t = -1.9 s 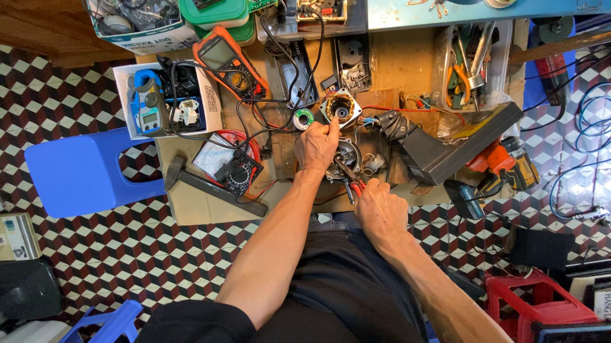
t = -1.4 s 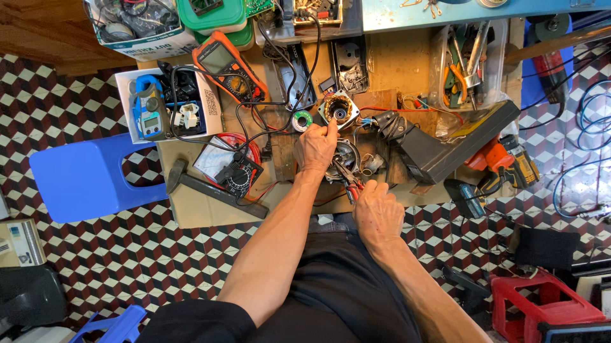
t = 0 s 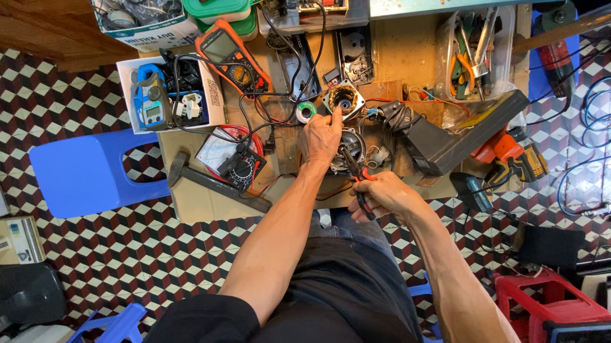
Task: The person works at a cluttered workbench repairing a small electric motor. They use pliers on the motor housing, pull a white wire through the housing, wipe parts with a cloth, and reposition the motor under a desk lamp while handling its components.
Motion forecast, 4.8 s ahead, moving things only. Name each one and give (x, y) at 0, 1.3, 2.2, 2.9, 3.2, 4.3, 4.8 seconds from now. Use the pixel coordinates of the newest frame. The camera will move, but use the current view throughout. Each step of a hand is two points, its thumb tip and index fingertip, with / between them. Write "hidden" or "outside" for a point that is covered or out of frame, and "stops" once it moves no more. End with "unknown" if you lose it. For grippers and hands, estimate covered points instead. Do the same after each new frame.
red-handled pliers: (359, 178) (376, 187) (380, 167) (370, 159) (363, 162) (376, 168) (369, 172)
left hand: (341, 106)/(342, 122) (332, 130)/(328, 120) (357, 176)/(330, 147) (357, 172)/(337, 146) stops
right hand: (358, 183)/(353, 194) (370, 193)/(365, 203) (383, 178)/(384, 187) (382, 166)/(394, 170) (371, 167)/(386, 165) (379, 174)/(375, 186) (373, 179)/(364, 188)

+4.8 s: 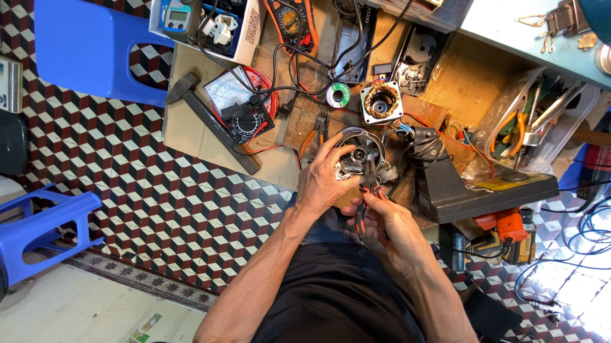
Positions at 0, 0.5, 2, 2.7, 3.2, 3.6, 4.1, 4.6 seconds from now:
red-handled pliers: (371, 189) (373, 191) (562, 56) (602, 45) (582, 65) (572, 72) (562, 93) (590, 95)
blue desk lamp: (599, 17) (599, 17) outside outside outside (565, 15) (578, 38) outside
left hand: (358, 180)/(352, 147) (358, 181)/(351, 150) outside outside outside outside outside outside
right hand: (372, 197)/(358, 202) (373, 198)/(361, 203) (566, 31)/(537, 40) (601, 44)/(563, 54) (579, 54)/(555, 63) (563, 63)/(542, 75) (546, 103)/(527, 110) (576, 102)/(553, 112)

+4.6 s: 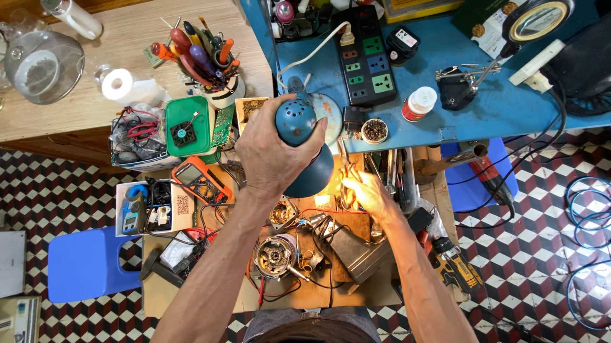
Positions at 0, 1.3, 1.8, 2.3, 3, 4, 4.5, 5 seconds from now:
red-handled pliers: (347, 170) (320, 277) (274, 287) (268, 282) (272, 279) stops
blue desk lamp: (303, 149) (290, 175) stops
left hand: (323, 123)/(292, 99) (231, 233)/(233, 225) (263, 265)/(259, 246) (265, 274)/(260, 248) stops
right hand: (341, 177)/(339, 184) (318, 288)/(311, 289) (272, 291)/(263, 306) (268, 289)/(256, 303) (276, 284)/(264, 294) (267, 278)/(260, 286) stops

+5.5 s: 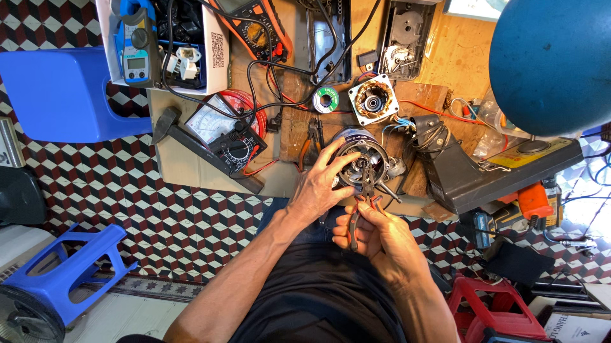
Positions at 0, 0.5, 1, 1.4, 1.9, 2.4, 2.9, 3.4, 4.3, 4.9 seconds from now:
red-handled pliers: (366, 195) (381, 193) (382, 195) (390, 194) (388, 194) (393, 188) (392, 187) (391, 181) (391, 193) (394, 188)
left hand: (353, 194)/(357, 156) (353, 196)/(355, 156) (353, 195)/(336, 156) (357, 170)/(333, 144) (355, 170)/(332, 145) (354, 169)/(332, 144) (354, 170)/(332, 144) (354, 169)/(331, 144) (358, 191)/(328, 150) (360, 193)/(338, 135)
right hand: (367, 206)/(353, 210) (383, 200)/(378, 212) (387, 198)/(380, 215) (396, 198)/(391, 213) (396, 200)/(392, 218) (393, 189)/(395, 206) (391, 188)/(394, 207) (393, 181)/(398, 202) (392, 205)/(389, 214) (398, 199)/(394, 208)

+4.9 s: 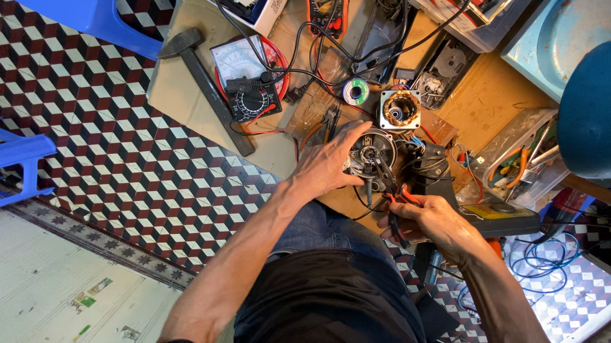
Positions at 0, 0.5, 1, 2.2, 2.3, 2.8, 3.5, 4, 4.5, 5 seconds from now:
red-handled pliers: (394, 191) (392, 192) (391, 193) (385, 197) (382, 196) (380, 195) (382, 197) (386, 194) (384, 194) (375, 196)
round metal motor housing: (371, 153) (377, 156) (380, 156) (381, 159) (380, 159) (383, 160) (381, 162) (382, 163) (382, 168) (384, 168)
left hand: (360, 186)/(366, 121) (351, 175)/(389, 117) (378, 187)/(364, 127) (364, 186)/(387, 126) (364, 187)/(386, 126) (366, 186)/(387, 124) (371, 193)/(381, 128) (390, 146)/(390, 127) (404, 141)/(396, 136) (404, 141)/(395, 138)
right hand: (395, 203)/(385, 211) (396, 203)/(383, 208) (395, 205)/(378, 209) (386, 206)/(372, 213) (384, 206)/(369, 212) (383, 206)/(367, 211) (380, 210)/(370, 215) (378, 205)/(374, 220) (375, 205)/(368, 210) (369, 206)/(377, 215)

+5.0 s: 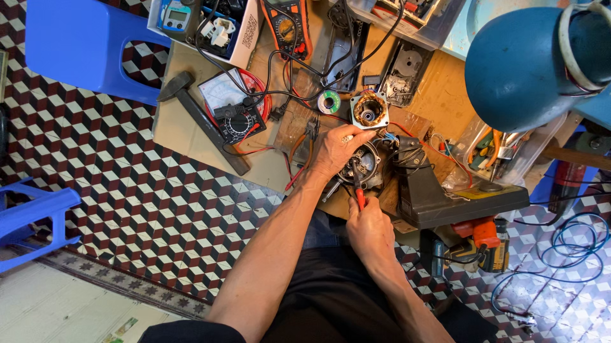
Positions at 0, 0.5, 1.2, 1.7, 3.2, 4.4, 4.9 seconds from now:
red-handled pliers: (358, 191) (359, 192) (354, 195) (355, 193) (353, 189) (350, 191) (342, 206)
left hand: (371, 135)/(364, 135) (374, 125)/(365, 133) (375, 112)/(368, 128) stops
right hand: (352, 200)/(363, 208) (350, 204)/(366, 211) (348, 202)/(367, 212) (348, 206)/(365, 213) (345, 192)/(337, 207) (345, 199)/(351, 212) (339, 221)/(350, 223)

